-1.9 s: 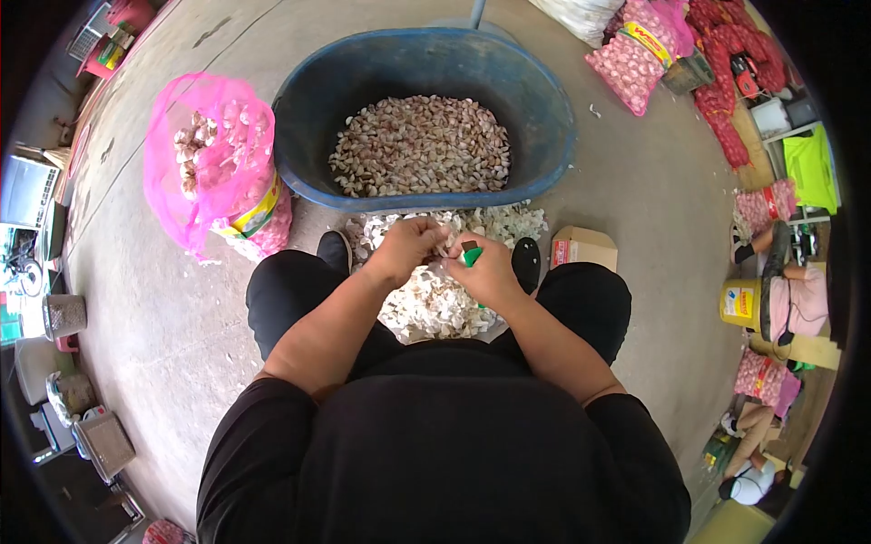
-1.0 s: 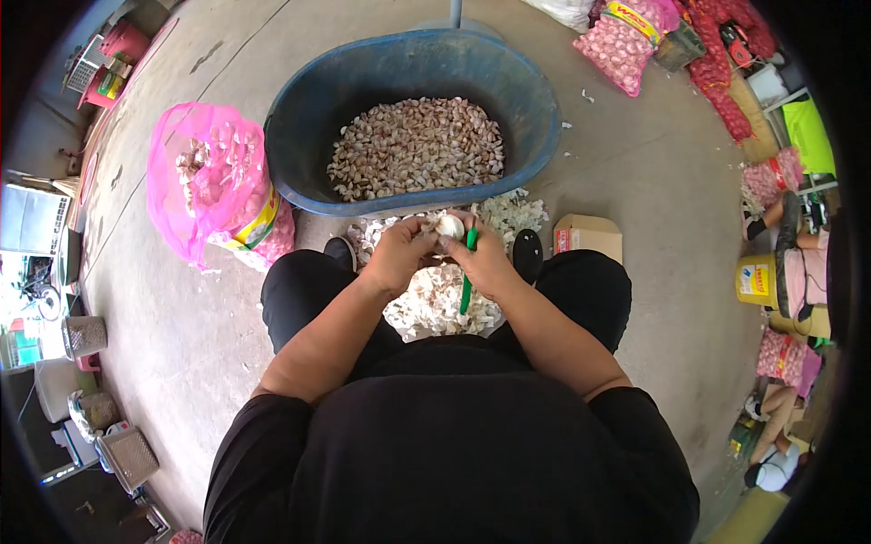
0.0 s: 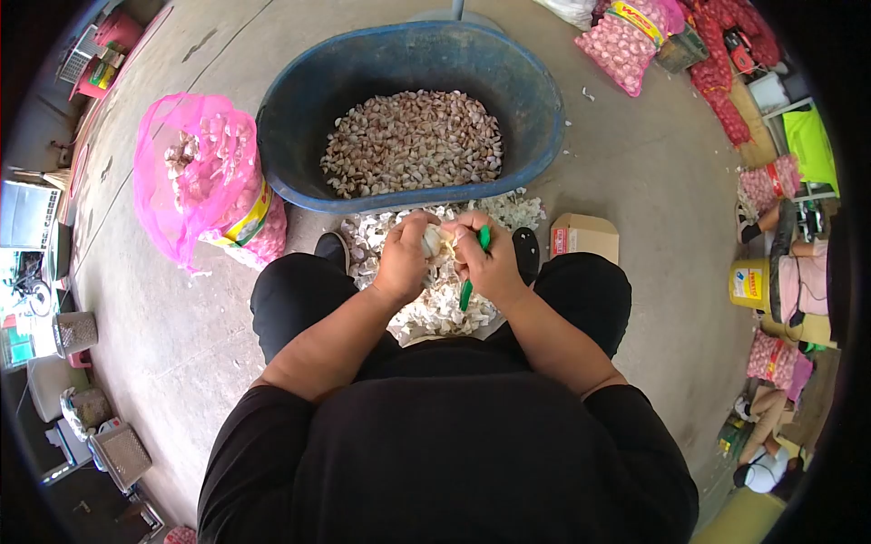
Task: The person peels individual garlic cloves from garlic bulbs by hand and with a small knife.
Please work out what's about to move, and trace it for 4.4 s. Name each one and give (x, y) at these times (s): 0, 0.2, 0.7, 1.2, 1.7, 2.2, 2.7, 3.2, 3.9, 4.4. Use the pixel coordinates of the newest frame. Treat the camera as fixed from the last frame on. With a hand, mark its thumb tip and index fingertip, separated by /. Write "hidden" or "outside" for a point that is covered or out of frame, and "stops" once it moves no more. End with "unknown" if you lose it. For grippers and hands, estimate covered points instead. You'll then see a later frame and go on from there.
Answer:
green utility knife: (475, 262) (474, 260) (475, 255) (481, 260) (476, 265) (470, 216) (438, 253) (453, 246) (443, 245) (459, 239)
white garlic bulb: (437, 239) (435, 230) (441, 240) (439, 229) (419, 244) (404, 204) (410, 215) (404, 211) (414, 223) (418, 217)
left hand: (421, 215)/(436, 220) (416, 204)/(430, 213) (451, 245)/(448, 238) (436, 226)/(443, 236) (428, 224)/(433, 234) (408, 207)/(407, 187) (394, 197)/(403, 206) (389, 190)/(408, 201) (399, 194)/(415, 210) (420, 206)/(423, 215)
right hand: (455, 234)/(447, 232) (449, 233)/(452, 221) (441, 252)/(457, 233) (455, 229)/(454, 217) (452, 231)/(453, 228) (438, 169)/(441, 177) (410, 215)/(415, 228) (420, 228)/(432, 232) (422, 218)/(422, 216) (429, 218)/(430, 210)

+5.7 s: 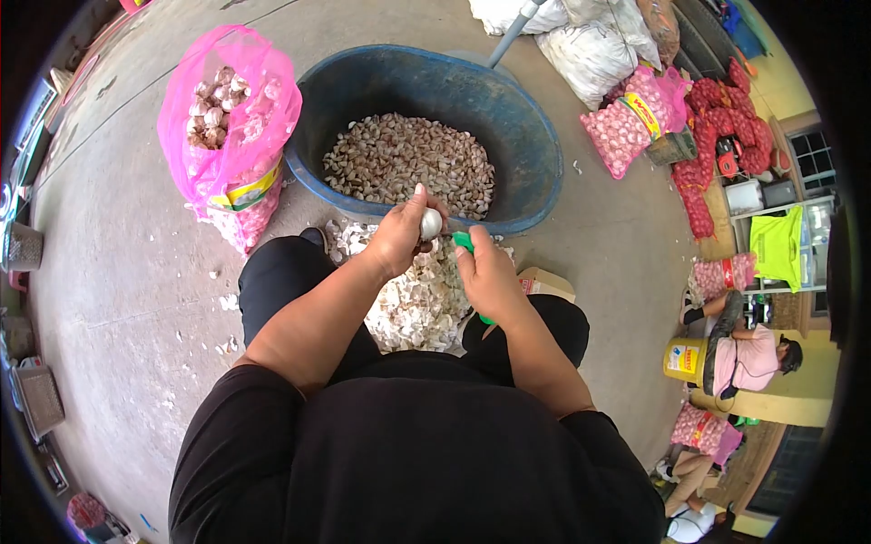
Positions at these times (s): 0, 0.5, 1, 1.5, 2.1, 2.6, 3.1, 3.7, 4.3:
green utility knife: (470, 261) (461, 297) (474, 269) (468, 299) (472, 247) (476, 254) (481, 261) (469, 277) (484, 290)
white garlic bulb: (430, 223) (427, 218) (441, 216) (443, 216) (451, 235) (453, 237) (451, 237) (449, 263) (453, 273)
left hand: (420, 185)/(444, 213) (421, 183)/(441, 209) (431, 195)/(447, 204) (434, 196)/(452, 205) (447, 207)/(458, 228) (445, 208)/(458, 229) (468, 239)/(464, 234) (460, 269)/(457, 262) (463, 276)/(465, 266)
right hand: (455, 249)/(466, 243) (448, 281)/(454, 273) (462, 254)/(473, 250) (455, 275)/(463, 271) (452, 237)/(464, 226) (461, 238)/(463, 232) (459, 254)/(464, 230) (457, 276)/(460, 253) (460, 290)/(457, 261)

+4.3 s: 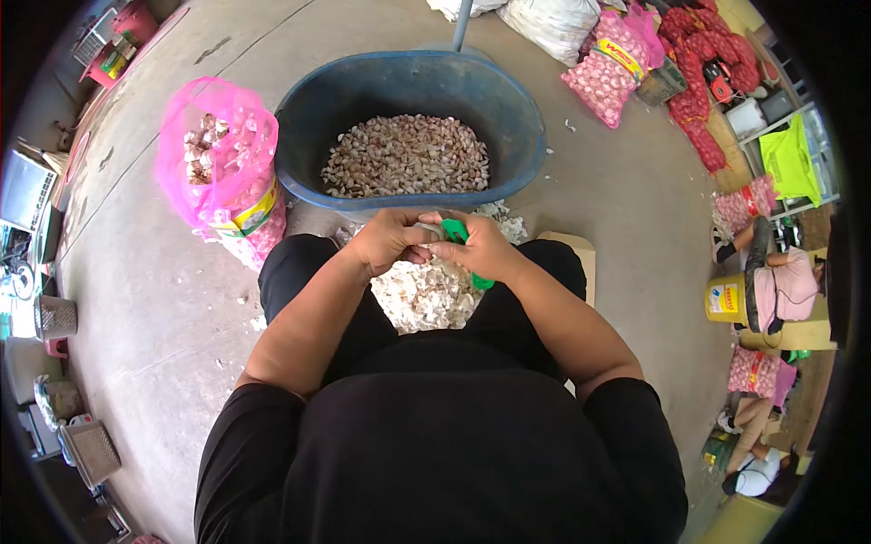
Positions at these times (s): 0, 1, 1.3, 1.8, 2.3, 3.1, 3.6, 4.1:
green utility knife: (461, 245) (449, 285) (450, 256) (450, 216) (450, 223) (460, 216) (446, 201) (456, 200)
white garlic bulb: (427, 235) (426, 276) (421, 248) (423, 211) (423, 213) (416, 208) (421, 197) (419, 192)
left hand: (435, 236)/(440, 228) (436, 276)/(441, 274) (426, 241)/(431, 245) (435, 210)/(439, 214) (432, 215)/(436, 216) (429, 212)/(429, 207) (425, 207)/(420, 191) (421, 197)/(420, 182)
right hand: (435, 249)/(429, 224) (443, 292)/(430, 266) (431, 262)/(424, 237) (432, 228)/(423, 204) (435, 228)/(419, 211) (438, 197)/(432, 194) (419, 196)/(429, 189) (439, 182)/(434, 189)

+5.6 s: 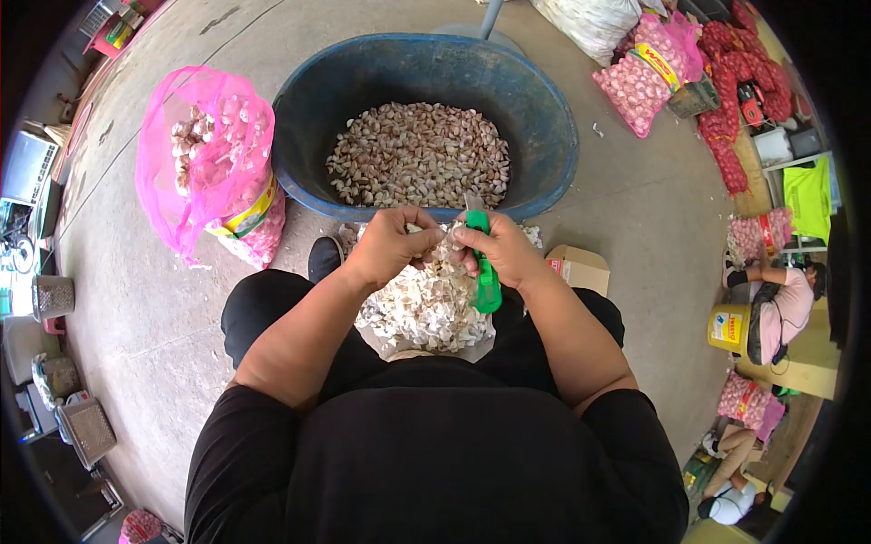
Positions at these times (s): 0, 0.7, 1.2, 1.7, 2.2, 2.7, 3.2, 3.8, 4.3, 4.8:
green utility knife: (482, 254) (479, 245) (486, 254) (478, 245) (476, 254) (480, 248) (480, 245) (486, 250) (475, 238) (495, 257)
white garlic bulb: (426, 241) (425, 237) (432, 237) (441, 221) (441, 231) (449, 239) (450, 243) (471, 223) (452, 239) (460, 260)
left hand: (441, 234)/(437, 236) (449, 242)/(441, 239) (451, 244)/(452, 226) (442, 215)/(444, 213) (426, 206)/(439, 229) (450, 251)/(444, 229) (457, 260)/(450, 246) (461, 247)/(442, 236) (451, 253)/(444, 241) (463, 270)/(456, 256)
right hand: (460, 227)/(456, 226) (457, 219)/(457, 231) (473, 209)/(464, 215) (450, 221)/(453, 231) (456, 234)/(454, 252) (444, 244)/(460, 239) (450, 240)/(469, 233) (480, 205)/(469, 214) (448, 237)/(463, 236) (472, 241)/(473, 251)

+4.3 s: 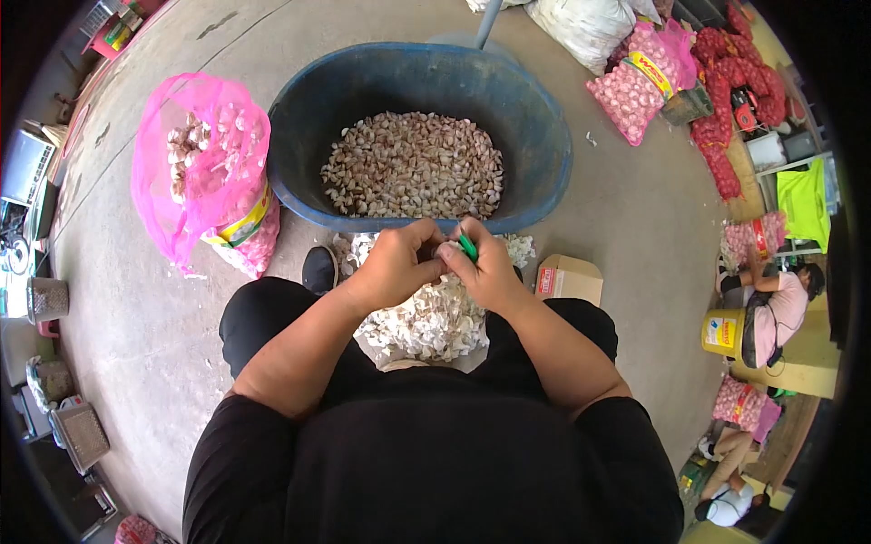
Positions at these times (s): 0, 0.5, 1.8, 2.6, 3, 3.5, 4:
green utility knife: (470, 250) (490, 270) (480, 273) (477, 260) (478, 264) (479, 267) (475, 259)
white garlic bulb: (446, 252) (455, 273) (447, 259) (450, 245) (443, 248) (425, 251) (437, 238)
left hand: (446, 265)/(439, 253) (458, 283)/(451, 269) (457, 274)/(449, 256) (455, 261)/(448, 242) (449, 260)/(444, 246) (451, 264)/(448, 251) (444, 246)/(439, 223)
right hand: (443, 250)/(457, 248) (467, 255)/(468, 264) (455, 253)/(460, 254) (473, 219)/(464, 228) (470, 220)/(464, 235) (466, 223)/(455, 223) (449, 230)/(449, 245)

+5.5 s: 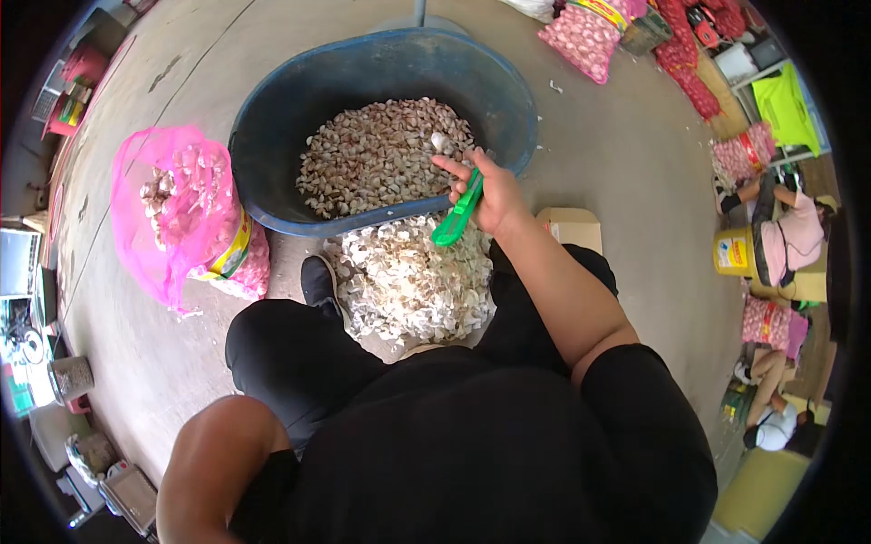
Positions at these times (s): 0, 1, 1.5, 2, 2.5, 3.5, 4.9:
green utility knife: (463, 205) (456, 224) (452, 219) (450, 220) (456, 229) (509, 240) (449, 305)
left hand: outside outside (168, 196)/(170, 189) (198, 186)/(200, 182) (172, 202)/(156, 186) (358, 229)/(361, 238) (325, 220)/(335, 226)
right hand: (473, 154)/(455, 156) (451, 173)/(443, 182) (445, 165)/(434, 177) (440, 164)/(429, 178) (438, 173)/(426, 187) (478, 212)/(481, 219) (432, 329)/(431, 331)

